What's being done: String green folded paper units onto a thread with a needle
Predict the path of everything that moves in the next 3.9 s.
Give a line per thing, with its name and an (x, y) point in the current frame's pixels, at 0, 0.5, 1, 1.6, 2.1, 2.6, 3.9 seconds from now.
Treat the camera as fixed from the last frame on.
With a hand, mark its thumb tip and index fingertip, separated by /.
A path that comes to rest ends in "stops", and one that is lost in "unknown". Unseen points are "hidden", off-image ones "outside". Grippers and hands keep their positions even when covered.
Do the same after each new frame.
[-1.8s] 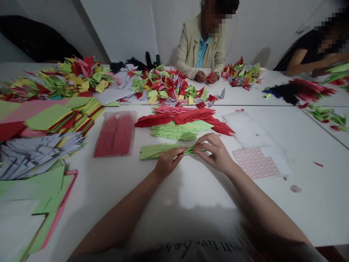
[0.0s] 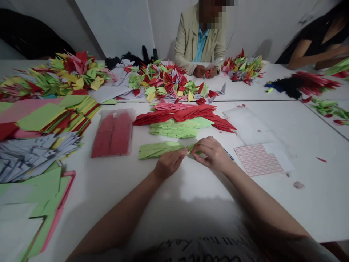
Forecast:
left hand: (184, 156)/(188, 154) (184, 157)/(189, 154) (185, 158)/(188, 156) (186, 158)/(189, 156) (183, 153)/(184, 153) (181, 152)/(181, 150) (184, 152)/(186, 152)
right hand: (194, 155)/(193, 154) (193, 156)/(193, 156) (200, 152)/(198, 152) (195, 156)/(194, 156) (209, 145)/(206, 143) (209, 147)/(206, 145) (199, 151)/(197, 152)

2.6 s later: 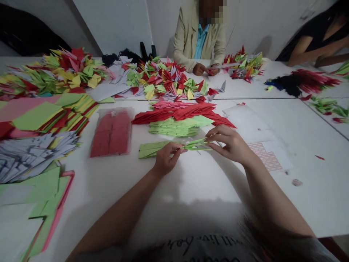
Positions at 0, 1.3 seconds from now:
right hand: (210, 146)/(206, 144) (200, 150)/(197, 151)

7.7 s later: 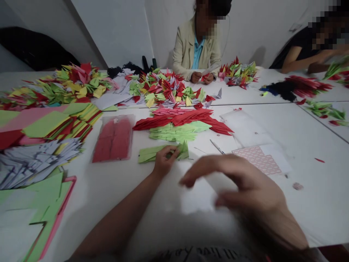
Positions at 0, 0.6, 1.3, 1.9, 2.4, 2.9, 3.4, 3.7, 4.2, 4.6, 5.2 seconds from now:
green origami crane: (182, 150) (184, 151) (183, 154) (182, 153) (183, 153) (182, 152) (183, 145) (184, 143) (183, 144) (182, 143) (181, 147)
left hand: (179, 151)/(179, 152) (181, 155)/(181, 154) (181, 155)/(181, 154) (177, 155)/(181, 154) (179, 155)/(181, 152) (179, 154)/(180, 153) (176, 150)/(177, 149) (173, 150)/(172, 144) (179, 153)/(175, 143) (180, 155)/(177, 146) (180, 155)/(180, 151)
right hand: (200, 179)/(186, 166) (189, 152)/(189, 153) (187, 154)/(184, 155) (186, 151)/(185, 154) (185, 152)/(184, 152) (185, 150)/(183, 150) (191, 144)/(190, 145) (194, 141)/(193, 142) (195, 141)/(193, 143) (194, 141)/(192, 142) (184, 151)/(185, 152)

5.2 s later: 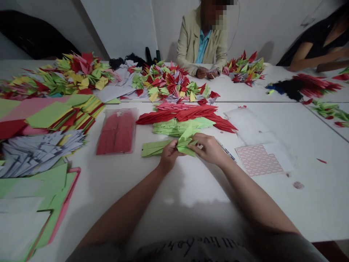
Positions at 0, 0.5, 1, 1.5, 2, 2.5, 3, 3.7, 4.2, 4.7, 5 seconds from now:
green origami crane: (186, 142) (188, 145) (188, 148) (190, 148) (190, 148) (189, 150) (189, 150) (185, 149) (184, 142) stops
left hand: (185, 150)/(184, 146) (185, 149)/(184, 145) (186, 149)/(182, 149) (187, 154)/(184, 146) (187, 151)/(186, 151) (187, 151)/(186, 149) (186, 150)/(184, 151) (184, 150)/(179, 157) (184, 151)/(182, 150) (186, 152)/(185, 153) (187, 153)/(184, 153)
right hand: (189, 146)/(190, 147) (192, 145)/(191, 147) (191, 145)/(193, 148) (188, 150)/(186, 149) (196, 148)/(197, 147) (193, 150)/(192, 148) (198, 147)/(197, 148) (194, 148)/(193, 150) (191, 143)/(193, 145) (192, 146)/(193, 148) (192, 146)/(192, 149)

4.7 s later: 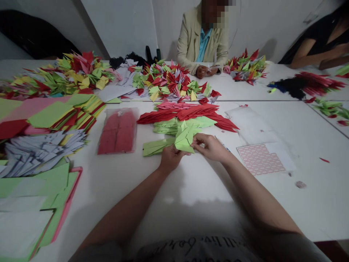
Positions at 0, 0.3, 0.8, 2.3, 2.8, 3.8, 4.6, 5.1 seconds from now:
green origami crane: (184, 140) (184, 141) (189, 148) (197, 143) (190, 141) (189, 149) (195, 152) (194, 149)
left hand: (187, 152)/(186, 153) (188, 153)/(186, 153) (188, 158)/(186, 160) (189, 149)/(193, 158) (183, 145)/(187, 146) (190, 153)/(189, 149) (189, 151)/(188, 151) (188, 150)/(187, 151)
right hand: (193, 146)/(194, 147) (193, 146)/(194, 148) (199, 153)/(201, 153) (215, 140)/(213, 137) (199, 142)/(198, 137) (193, 148)/(191, 147) (196, 151)/(195, 151) (210, 143)/(207, 143)

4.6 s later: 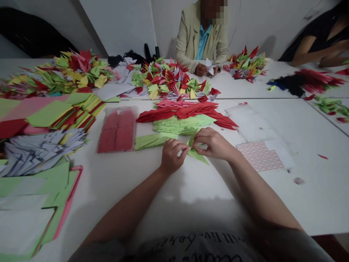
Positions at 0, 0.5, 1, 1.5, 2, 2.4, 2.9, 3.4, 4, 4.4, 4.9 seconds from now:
green origami crane: (195, 149) (194, 146) (194, 147) (194, 151) (190, 155) (189, 154) (196, 143) (193, 137) (194, 145) stops
left hand: (188, 148)/(188, 149) (188, 147)/(187, 149) (189, 148)/(187, 150) (192, 150)/(189, 154) (191, 150)/(189, 152) (189, 148)/(189, 150) (182, 144)/(184, 142) (188, 146)/(183, 150) (187, 147)/(187, 145) (189, 150)/(189, 151) (187, 148)/(185, 149)
right hand: (195, 148)/(194, 148) (209, 140)/(206, 140) (196, 147)/(196, 148) (199, 144)/(199, 145) (194, 148)/(193, 149) (196, 144)/(195, 145) (206, 131)/(208, 134) (204, 136)/(204, 134) (199, 146)/(196, 145) (200, 147)/(196, 147) (203, 147)/(199, 140)

